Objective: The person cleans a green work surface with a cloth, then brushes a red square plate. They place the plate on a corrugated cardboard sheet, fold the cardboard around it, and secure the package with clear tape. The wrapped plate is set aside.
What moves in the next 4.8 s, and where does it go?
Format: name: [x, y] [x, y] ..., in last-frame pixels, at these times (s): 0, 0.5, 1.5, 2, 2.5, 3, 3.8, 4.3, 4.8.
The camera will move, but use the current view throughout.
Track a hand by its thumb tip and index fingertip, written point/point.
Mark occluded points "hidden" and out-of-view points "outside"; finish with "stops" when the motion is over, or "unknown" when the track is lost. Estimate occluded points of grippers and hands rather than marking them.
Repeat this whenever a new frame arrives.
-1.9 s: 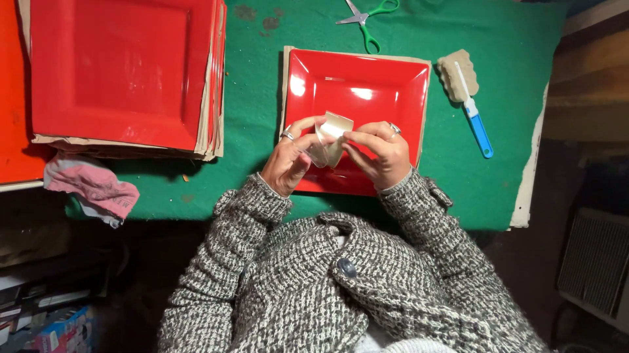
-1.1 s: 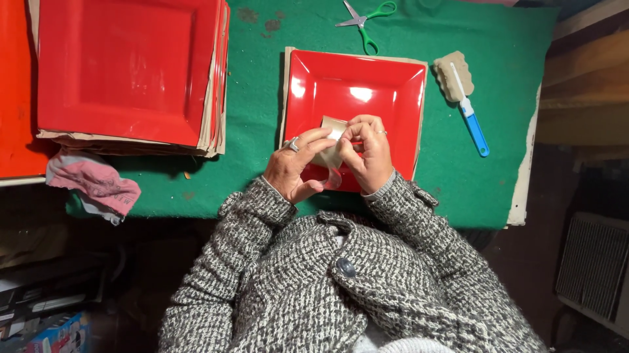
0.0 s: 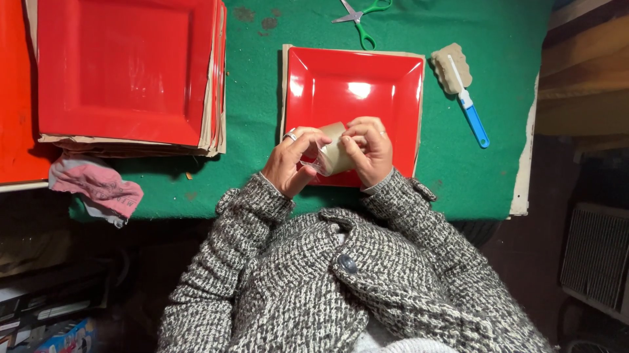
roll of clear packing tape: [336, 150] [337, 150] [337, 152] [342, 152] [336, 150] outside [303, 34] hidden hidden
strip of clear tape: [314, 164] [306, 157] [313, 163] [321, 168] [301, 156] [272, 143] [313, 160] [368, 138] [341, 131]
left hand: [315, 172]/[327, 140] [302, 163]/[328, 130] [302, 173]/[332, 143] [312, 178]/[335, 145] [287, 165]/[321, 139] [270, 150]/[282, 127] [301, 175]/[270, 164] [291, 186]/[294, 181] [308, 176]/[312, 168]
right hand: [345, 140]/[349, 135] [346, 140]/[350, 138] [349, 140]/[353, 135] [354, 137]/[362, 134] [346, 145]/[338, 137] [314, 21]/[312, 14] [327, 155]/[324, 116] [358, 162]/[372, 123] [338, 186]/[322, 163]

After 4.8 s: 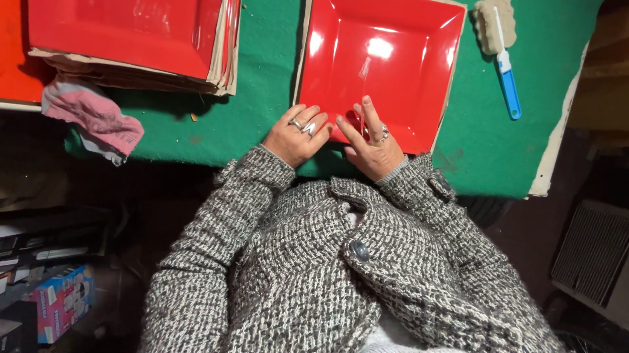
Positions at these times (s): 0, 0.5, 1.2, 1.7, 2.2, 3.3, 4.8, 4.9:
strip of clear tape: [362, 86] [351, 92] [354, 91] [354, 97] [365, 98] [355, 144] [336, 148] [335, 149]
left hand: [322, 132]/[327, 124] [317, 128]/[323, 119] [331, 131]/[333, 123] [316, 131]/[325, 120] [307, 123]/[299, 102] [315, 120]/[318, 108] [322, 121]/[325, 112] [322, 121]/[324, 111]
right hand: [351, 148]/[337, 120] [351, 142]/[343, 123] [353, 135]/[345, 116] [359, 138]/[345, 123] [359, 139]/[349, 121] [354, 158]/[367, 158] [345, 145]/[340, 140] [346, 145]/[342, 135]

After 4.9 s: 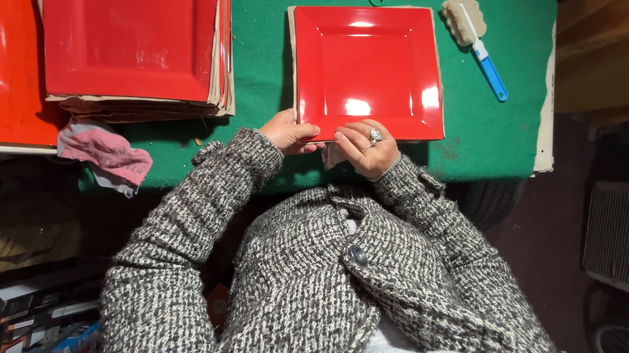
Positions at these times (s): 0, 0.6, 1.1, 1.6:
left hand: [318, 129]/[319, 120] [307, 123]/[330, 145] [314, 129]/[319, 129] [315, 136]/[318, 128]

